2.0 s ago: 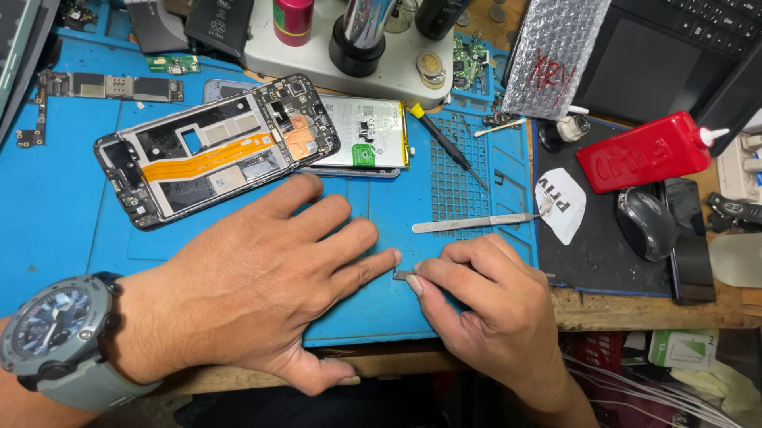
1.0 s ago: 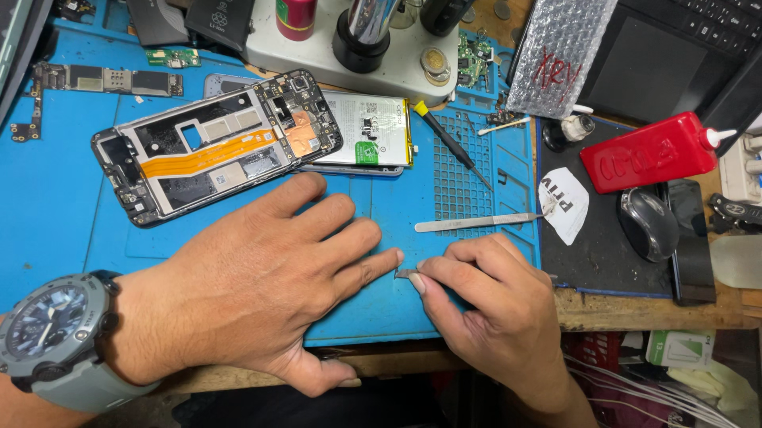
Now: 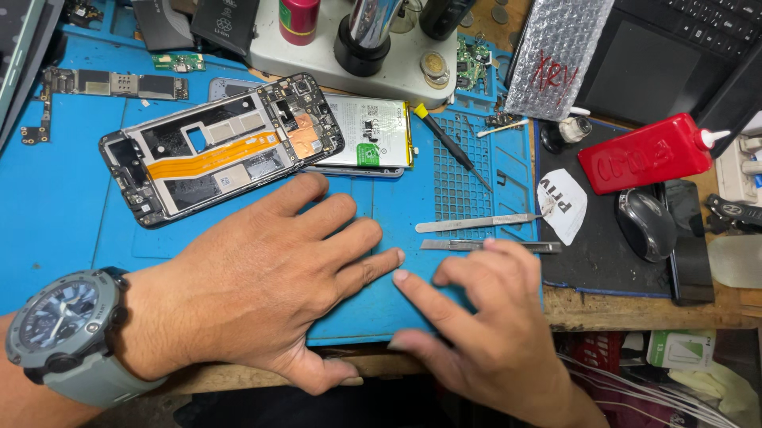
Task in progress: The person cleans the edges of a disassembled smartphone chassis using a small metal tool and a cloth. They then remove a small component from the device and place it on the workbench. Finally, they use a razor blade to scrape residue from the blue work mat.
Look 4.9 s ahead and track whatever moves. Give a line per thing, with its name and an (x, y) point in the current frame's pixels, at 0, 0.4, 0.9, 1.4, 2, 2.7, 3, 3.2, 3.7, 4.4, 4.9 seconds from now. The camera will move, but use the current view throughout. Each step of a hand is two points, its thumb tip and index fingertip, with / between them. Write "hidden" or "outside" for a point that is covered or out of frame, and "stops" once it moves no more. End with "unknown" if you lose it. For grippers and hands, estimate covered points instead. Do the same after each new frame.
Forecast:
tiny thin black strip component: hidden hidden hidden (394, 271) (396, 276) (400, 267) (405, 275) (404, 274) (405, 278) (402, 280) (413, 271)
left hand: (352, 385)/(383, 245) (346, 382)/(383, 245) (350, 385)/(385, 250) (341, 386)/(376, 248) (335, 425)/(375, 295) (386, 387)/(383, 268) (380, 391)/(383, 276) (379, 390)/(384, 277) (381, 388)/(384, 277) (386, 393)/(389, 281) (376, 310)/(363, 284)
right hand: (401, 331)/(407, 278) (389, 383)/(403, 287) (384, 379)/(406, 286) (410, 364)/(437, 270) (402, 393)/(408, 266) (430, 425)/(426, 259) (421, 402)/(425, 257) (423, 404)/(420, 265) (423, 402)/(423, 272) (415, 402)/(412, 278) (431, 300)/(428, 267)

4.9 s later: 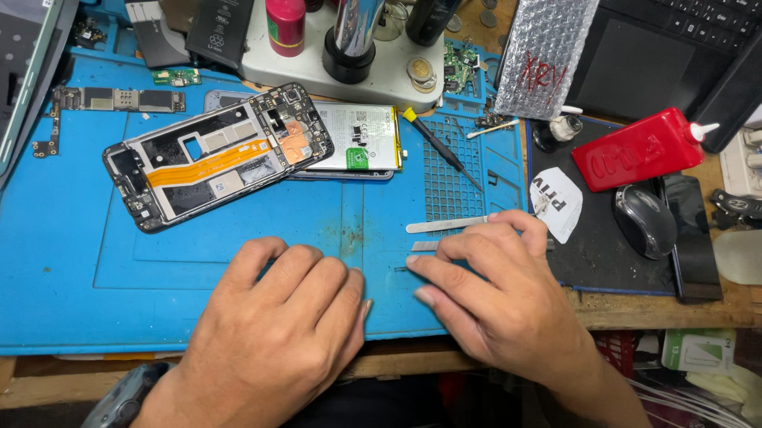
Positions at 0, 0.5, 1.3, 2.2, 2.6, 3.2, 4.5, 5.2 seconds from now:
tiny thin black strip component: (401, 269) (412, 277) (413, 296) (412, 301) (415, 295) (417, 303) (403, 276) (383, 264)
left hand: (366, 307)/(352, 282) (372, 296)/(368, 275) (396, 315)/(394, 302) (393, 314)/(391, 306) (388, 312)/(386, 307) (403, 308)/(397, 302) (363, 307)/(355, 276) (371, 358)/(372, 279)
right hand: (422, 297)/(417, 265) (428, 284)/(434, 267) (441, 323)/(440, 296) (437, 324)/(437, 300) (440, 324)/(439, 297) (437, 329)/(439, 298) (427, 281)/(420, 264) (406, 257)/(384, 255)

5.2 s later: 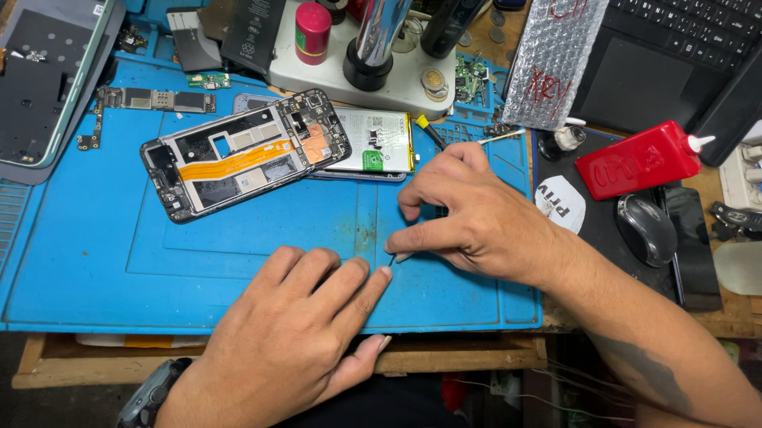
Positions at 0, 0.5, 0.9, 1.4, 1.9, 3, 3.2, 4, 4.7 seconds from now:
slim metal utility knife: hidden (449, 241) (444, 251) (455, 268) (455, 265) (456, 262) (489, 274) (457, 295) (457, 295)
silver tweezers: (472, 218) (472, 218) (472, 218) (472, 218) (472, 218) (472, 218) (472, 218) (590, 295) (469, 236)
left hand: (379, 349)/(382, 273) (383, 342)/(380, 269) (393, 328)/(381, 267) (397, 327)/(377, 267) (396, 331)/(377, 267) (396, 327)/(381, 271) (399, 331)/(383, 272) (398, 326)/(377, 268) (404, 321)/(380, 265)
right hand: (413, 254)/(392, 252) (459, 259)/(461, 229) (456, 264)/(454, 244) (430, 281)/(416, 253) (429, 282)/(413, 252) (456, 291)/(418, 262) (473, 302)/(446, 272) (548, 280)/(559, 266) (481, 259)/(474, 229)

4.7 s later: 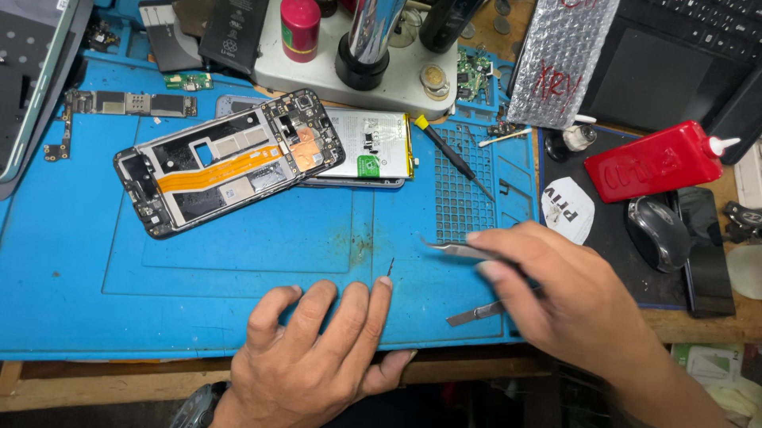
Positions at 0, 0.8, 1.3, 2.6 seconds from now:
silver tweezers: (479, 252) (429, 260) stops
right hand: (491, 272)/(484, 241) (462, 275)/(443, 254) stops

